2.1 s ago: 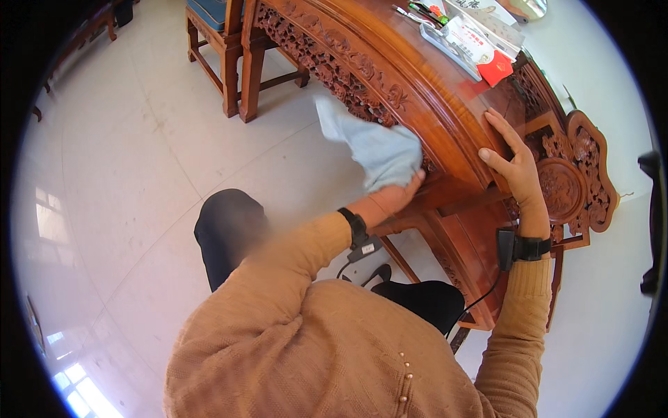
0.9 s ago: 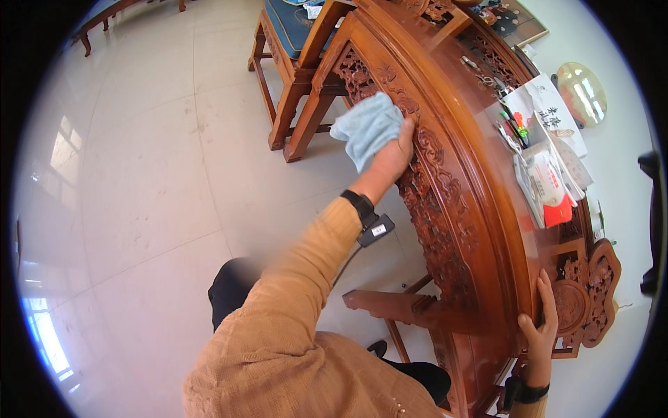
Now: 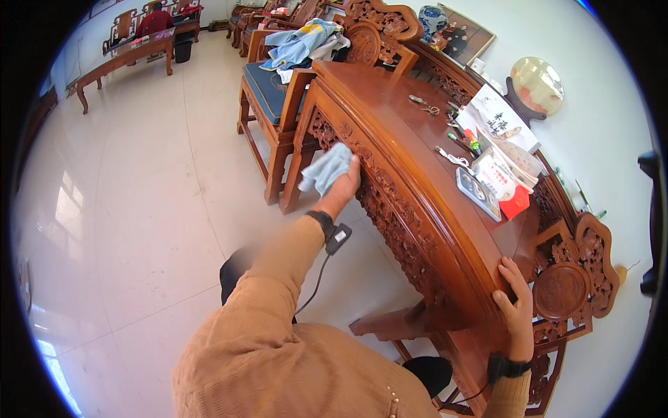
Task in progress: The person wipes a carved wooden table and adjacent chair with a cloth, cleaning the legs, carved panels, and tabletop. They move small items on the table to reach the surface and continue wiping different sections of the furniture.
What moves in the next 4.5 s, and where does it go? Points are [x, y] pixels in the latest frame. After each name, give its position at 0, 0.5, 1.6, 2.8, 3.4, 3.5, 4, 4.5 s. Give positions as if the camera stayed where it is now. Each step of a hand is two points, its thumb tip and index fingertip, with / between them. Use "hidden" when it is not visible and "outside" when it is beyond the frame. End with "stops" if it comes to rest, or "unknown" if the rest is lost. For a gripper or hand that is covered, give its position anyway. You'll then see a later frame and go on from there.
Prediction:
light blue cleaning cloth: [326, 169] [329, 137] [292, 158] [290, 171] [290, 164] [299, 163] [302, 188] [296, 176]
left hand: [356, 161]/[351, 157] [354, 132]/[355, 123] [311, 156]/[302, 151] [302, 162]/[301, 162] [305, 156]/[309, 156] [309, 157]/[311, 158] [308, 185]/[307, 185] [305, 172]/[305, 172]
right hand: [495, 293]/[502, 268] [502, 286]/[506, 268] [510, 291]/[522, 298] [525, 309]/[530, 312] [522, 302]/[529, 308] [523, 304]/[530, 308] [524, 305]/[533, 312] [528, 313]/[534, 316]

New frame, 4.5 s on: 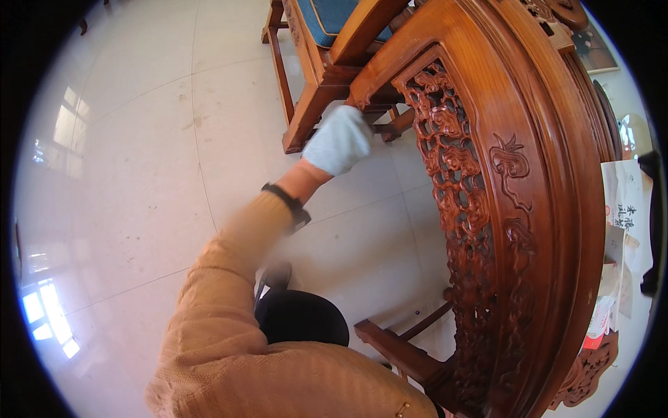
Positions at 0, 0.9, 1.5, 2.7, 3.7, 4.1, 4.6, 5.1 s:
light blue cleaning cloth: [339, 140] [305, 184] [301, 154] [320, 147] [327, 175] [361, 147] [362, 142] [314, 170]
left hand: [357, 137]/[356, 137] [298, 163]/[299, 163] [305, 145]/[307, 148] [331, 166]/[330, 151] [326, 167]/[329, 167] [356, 141]/[367, 130] [382, 153]/[390, 143] [334, 169]/[336, 165]

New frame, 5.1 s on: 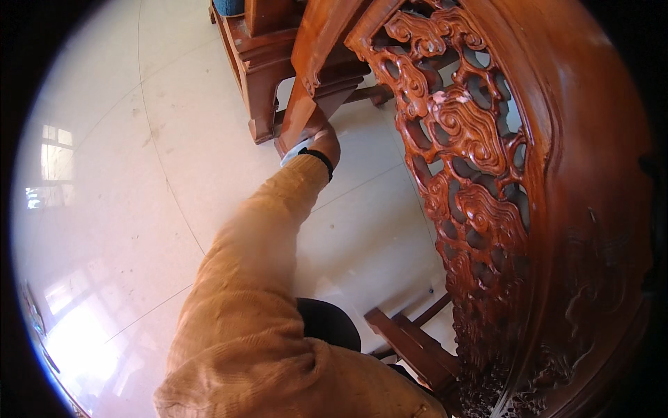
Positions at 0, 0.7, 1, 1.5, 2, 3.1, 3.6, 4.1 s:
light blue cleaning cloth: [295, 153] [271, 144] [294, 93] [287, 114] [280, 141] [271, 143] [309, 97] outside
left hand: [318, 149]/[320, 142] [274, 162]/[273, 144] [299, 120]/[297, 92] [292, 132]/[288, 110] [286, 152]/[284, 144] [289, 145]/[280, 144] [326, 91]/[312, 76] outside

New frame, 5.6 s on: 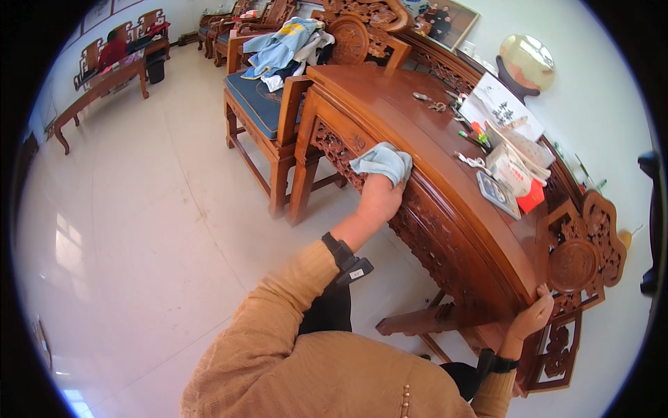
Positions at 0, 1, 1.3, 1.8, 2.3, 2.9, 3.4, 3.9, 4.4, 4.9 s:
light blue cleaning cloth: [383, 164] [498, 304] [499, 342] [477, 337] [447, 335] [413, 346] [426, 328] [452, 205] [402, 182] [310, 111]
left hand: [401, 180]/[404, 162] [493, 322]/[505, 318] [486, 334]/[499, 339] [447, 314]/[460, 310] [440, 295]/[445, 286] [400, 301]/[395, 283] [412, 318]/[433, 307] [448, 257]/[471, 233] [423, 191]/[418, 169] [327, 107]/[310, 96]
right hand: [548, 296]/[540, 290] [545, 306]/[541, 287] [504, 350]/[514, 332] [517, 340]/[510, 337] [518, 336]/[510, 334] [453, 339]/[451, 321] [456, 322]/[457, 304] [534, 312]/[545, 294] [549, 289]/[549, 269] [545, 290]/[546, 274]

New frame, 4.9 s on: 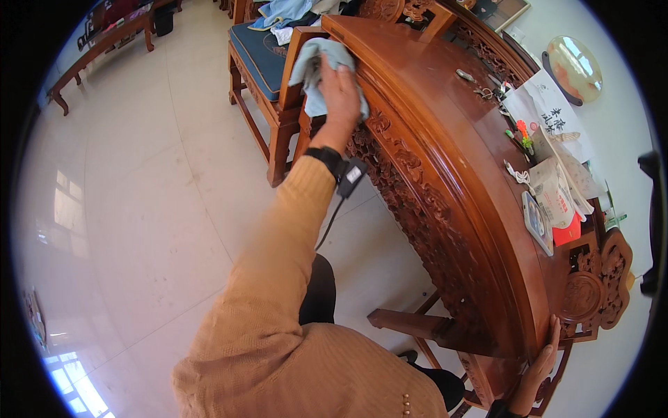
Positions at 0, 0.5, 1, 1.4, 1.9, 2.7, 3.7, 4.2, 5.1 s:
light blue cleaning cloth: [322, 71] [308, 120] [354, 120] [427, 208] [486, 323] [498, 334] [509, 358] [438, 332] [506, 315]
left hand: [344, 68]/[323, 52] [301, 111]/[296, 102] [377, 130]/[362, 110] [442, 232]/[445, 207] [477, 339]/[494, 342] [473, 331]/[486, 340] [546, 234]/[561, 231] [528, 190]/[541, 167] [528, 177]/[528, 153]
right hand: [554, 343]/[558, 319] [551, 338]/[558, 316] [548, 337]/[558, 315] [546, 335]/[559, 315] [546, 331]/[561, 311] [547, 331]/[561, 311] [520, 369]/[524, 351] [442, 331]/[449, 325] [502, 316]/[509, 308]

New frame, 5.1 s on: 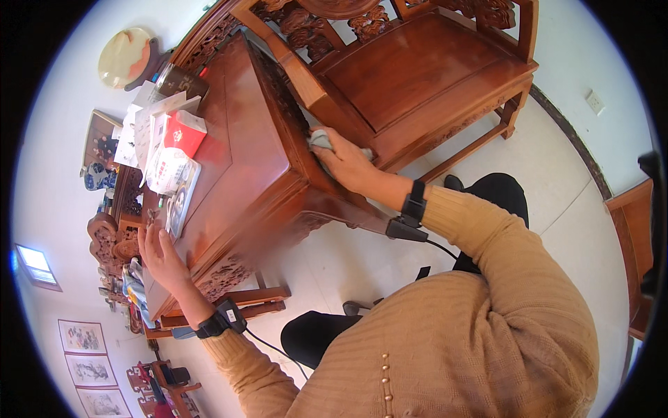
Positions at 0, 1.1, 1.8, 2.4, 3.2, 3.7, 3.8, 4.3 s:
light blue cleaning cloth: [324, 140] [364, 168] [389, 190] [361, 163] [340, 161] [298, 269] [293, 268] [224, 244]
left hand: [160, 232]/[151, 226] [170, 221]/[158, 219] [171, 220]/[164, 216] [174, 217]/[169, 214] [249, 275]/[241, 268] [294, 275]/[317, 239] [303, 270]/[310, 236] [244, 256]/[233, 250]
right hand: [319, 152]/[315, 137] [352, 173]/[350, 138] [379, 177]/[379, 156] [361, 173]/[358, 137] [331, 166]/[335, 130] [328, 279]/[284, 268] [328, 281]/[270, 271] [285, 143]/[254, 129]

